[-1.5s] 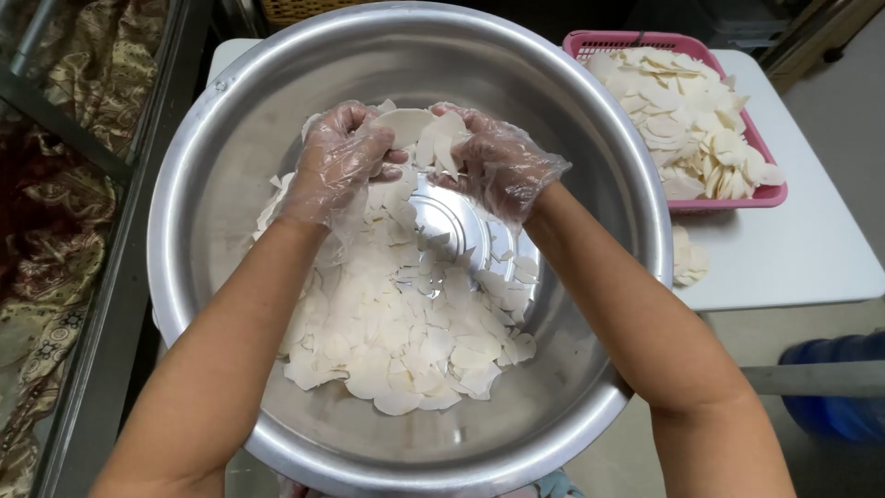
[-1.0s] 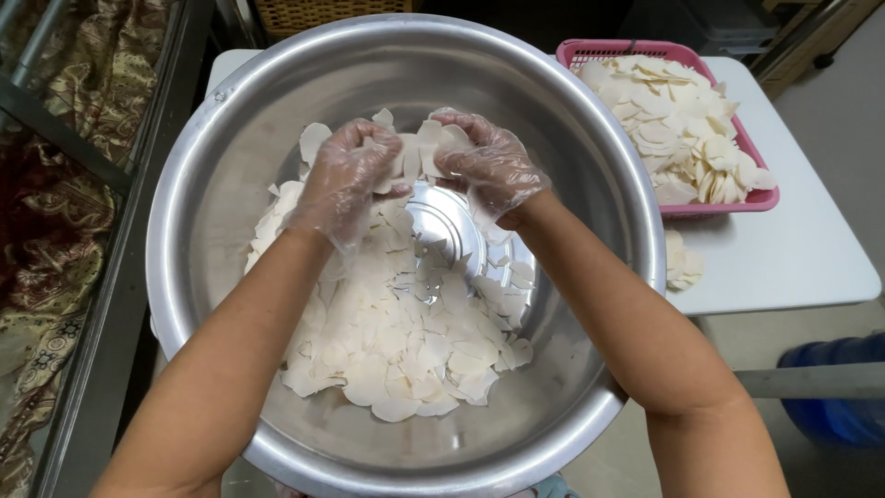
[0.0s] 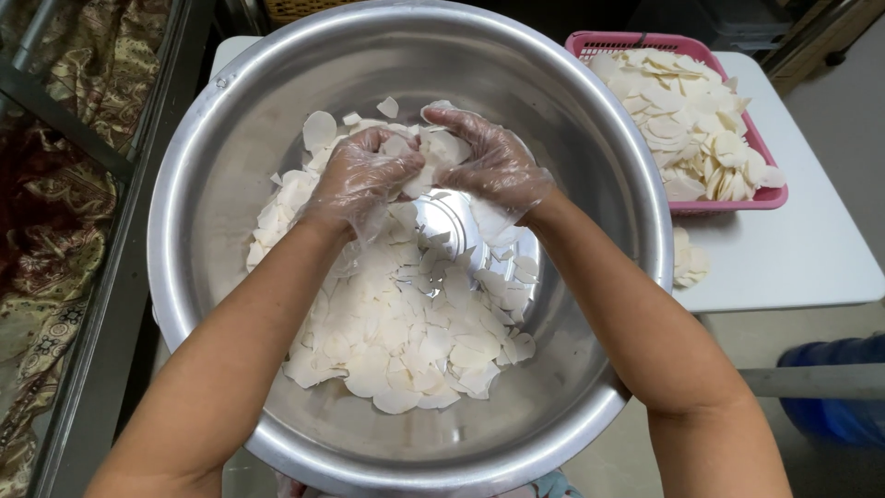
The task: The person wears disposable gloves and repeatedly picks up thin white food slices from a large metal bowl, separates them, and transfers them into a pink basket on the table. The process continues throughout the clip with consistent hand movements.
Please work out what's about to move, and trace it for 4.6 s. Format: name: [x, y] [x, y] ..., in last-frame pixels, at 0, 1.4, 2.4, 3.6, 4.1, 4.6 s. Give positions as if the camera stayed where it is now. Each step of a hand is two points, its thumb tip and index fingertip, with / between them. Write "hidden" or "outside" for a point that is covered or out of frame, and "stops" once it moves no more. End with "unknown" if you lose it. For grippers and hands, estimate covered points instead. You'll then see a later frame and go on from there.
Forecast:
handful of thin white slices: [426, 155] [422, 149] [433, 161] [423, 177] [417, 174] [423, 168]
left hand: [434, 156]/[413, 147] [389, 152]/[394, 138] [435, 175]/[435, 157] [422, 138]/[443, 154] [399, 151]/[412, 156] [400, 138]/[417, 148]
right hand: [435, 185]/[424, 111] [463, 134]/[451, 99] [439, 164]/[434, 110] [446, 165]/[425, 130] [420, 194]/[431, 167] [435, 150]/[443, 141]

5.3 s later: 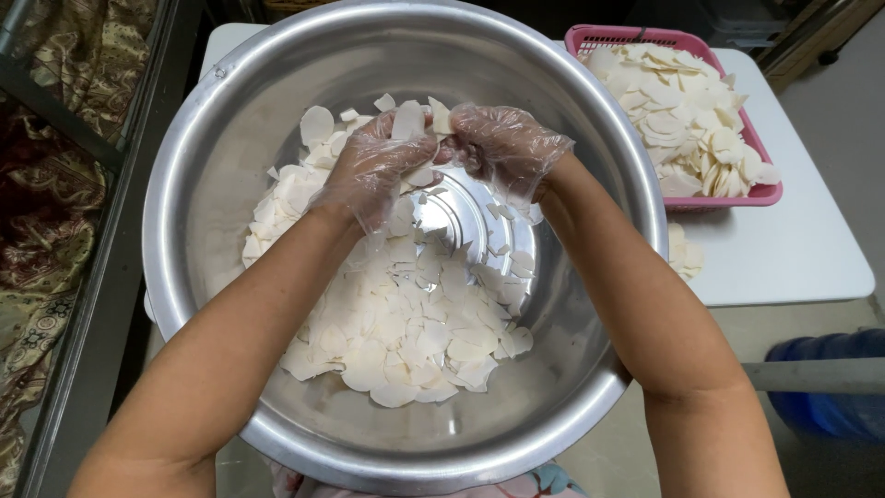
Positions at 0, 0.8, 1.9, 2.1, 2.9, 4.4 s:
handful of thin white slices: [412, 136] [408, 123] [468, 171] [547, 106] hidden hidden
left hand: [441, 137]/[436, 119] [425, 99]/[421, 96] [404, 107]/[456, 83] [337, 64]/[393, 50] [362, 71]/[397, 82] [336, 88]/[346, 84]
right hand: [451, 127]/[452, 135] [676, 234]/[679, 232] [507, 128]/[453, 130] [541, 108]/[546, 63] [532, 118]/[545, 153] [432, 133]/[423, 129]

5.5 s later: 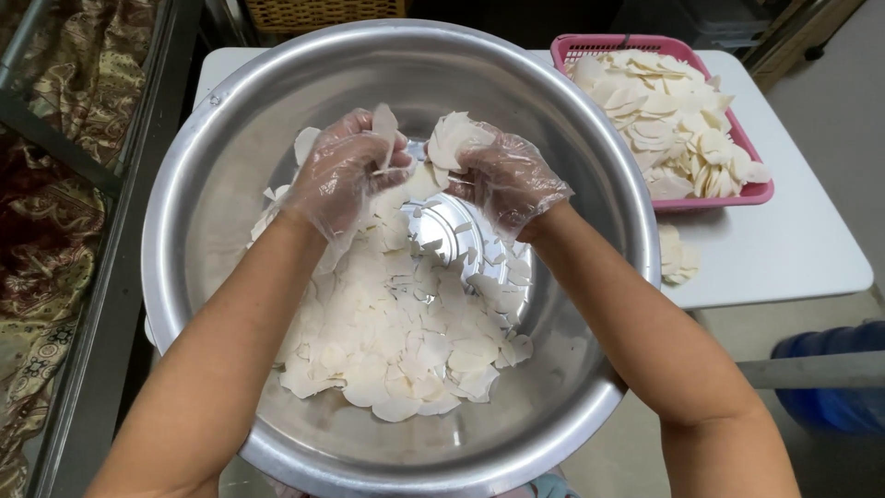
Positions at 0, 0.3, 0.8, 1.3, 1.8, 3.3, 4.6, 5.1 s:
handful of thin white slices: [451, 141] [442, 154] [445, 154] [449, 148] [460, 139] [428, 157] [430, 170] [437, 165]
left hand: [391, 153]/[398, 135] [437, 166]/[420, 164] [408, 154]/[408, 150] [398, 152]/[407, 141] [440, 171]/[436, 164] [419, 166]/[419, 150] [432, 185]/[440, 145] [428, 185]/[433, 154]
right hand: [458, 165]/[456, 148] [442, 179]/[439, 157] [442, 178]/[441, 141] [443, 172]/[443, 131] [454, 161]/[457, 120] [443, 170]/[442, 143] [443, 157]/[442, 146] [472, 130]/[467, 131]

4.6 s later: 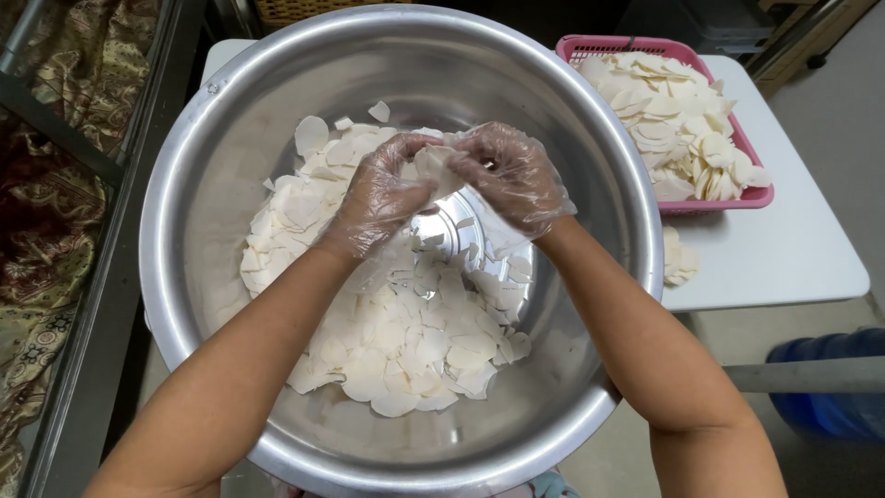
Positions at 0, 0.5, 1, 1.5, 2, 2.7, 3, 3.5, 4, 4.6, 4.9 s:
handful of thin white slices: [434, 169] [441, 165] [437, 172] [430, 191] [433, 197] [438, 190] [442, 178] [427, 165] [412, 156] [396, 136] [399, 146]
left hand: [436, 184]/[444, 144] [431, 184]/[437, 153] [447, 170]/[432, 152] [441, 158]/[432, 163] [439, 175]/[431, 176] [443, 168]/[431, 175] [427, 169]/[422, 167] [414, 157]/[413, 130] [402, 151]/[401, 120] [386, 136]/[385, 92] [393, 138]/[392, 104]
right hand: [447, 156]/[446, 145] [477, 130]/[472, 131] [457, 153]/[451, 160] [444, 157]/[446, 162] [441, 161]/[443, 162] [437, 155]/[442, 160] [465, 138]/[465, 143] [479, 136]/[494, 86] [486, 130]/[487, 110] [700, 216]/[702, 201] [656, 227]/[649, 227]

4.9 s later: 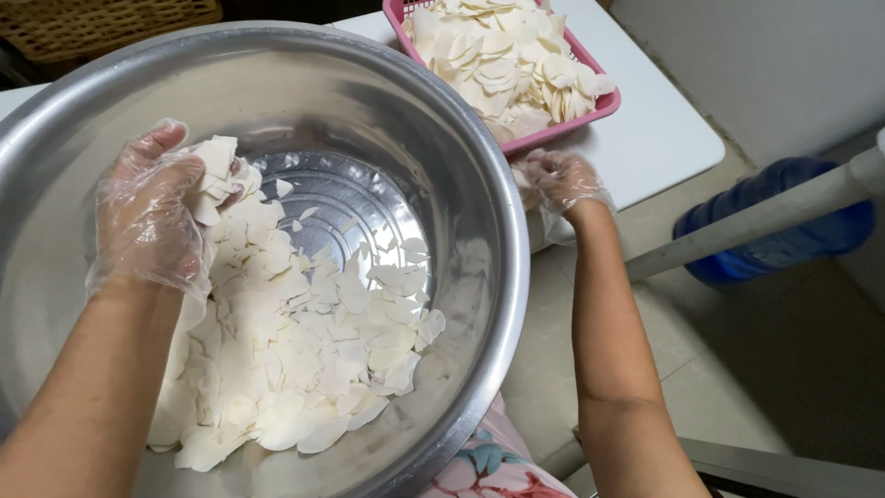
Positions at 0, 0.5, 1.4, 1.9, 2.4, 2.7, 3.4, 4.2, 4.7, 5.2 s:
handful of thin white slices: [213, 176] [277, 183] [396, 56] hidden hidden hidden hidden hidden hidden hidden
left hand: [199, 170]/[182, 132] [252, 174]/[247, 149] [108, 127]/[126, 108] [64, 114]/[87, 100] [68, 120]/[92, 138] [139, 240]/[140, 249] [134, 274]/[144, 267] [198, 273]/[193, 241] [204, 270]/[188, 248] [195, 271]/[193, 248]
right hand: [529, 165]/[524, 166] [280, 185]/[290, 182] [405, 24]/[389, 35] outside [298, 358]/[327, 319] [329, 312]/[321, 280] [313, 292]/[307, 258] [314, 298]/[305, 260] [312, 298]/[305, 259] [315, 289]/[299, 253]

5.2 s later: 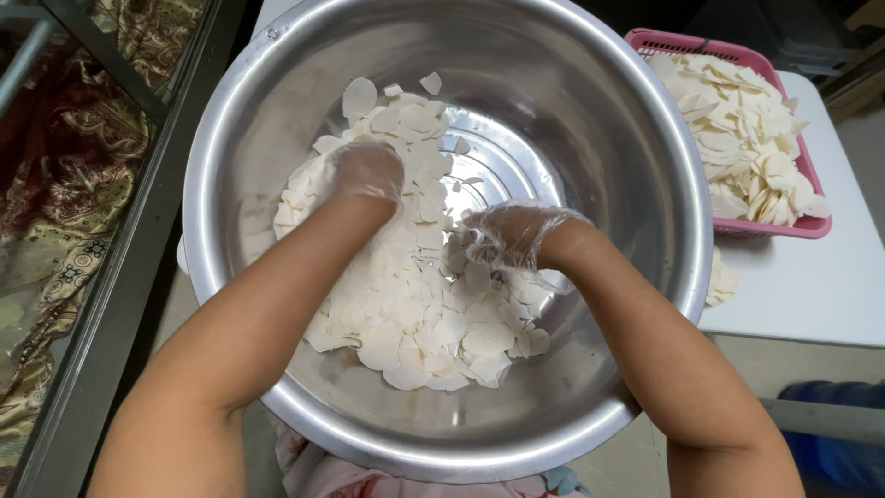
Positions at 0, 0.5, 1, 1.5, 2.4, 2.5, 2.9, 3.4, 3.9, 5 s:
small stack of thin white slices: hidden [447, 144] [468, 139] [465, 138] [458, 108] [460, 109] [488, 114] [486, 117] [472, 113] [498, 139]
left hand: [366, 186]/[373, 167] [433, 151]/[447, 146] [460, 152]/[473, 126] [455, 152]/[473, 125] [436, 122]/[467, 99] [439, 119]/[466, 101] [474, 98]/[482, 102] [461, 99]/[477, 100] [462, 115]/[467, 102] [397, 213]/[411, 198]
right hand: [471, 251]/[465, 215] [460, 171]/[455, 138] [460, 154]/[471, 132] [510, 119]/[506, 113] [658, 229]/[660, 239] [669, 221]/[673, 225] [582, 128]/[561, 112] [510, 119]/[506, 87] [499, 112]/[480, 100] [502, 143]/[503, 110]

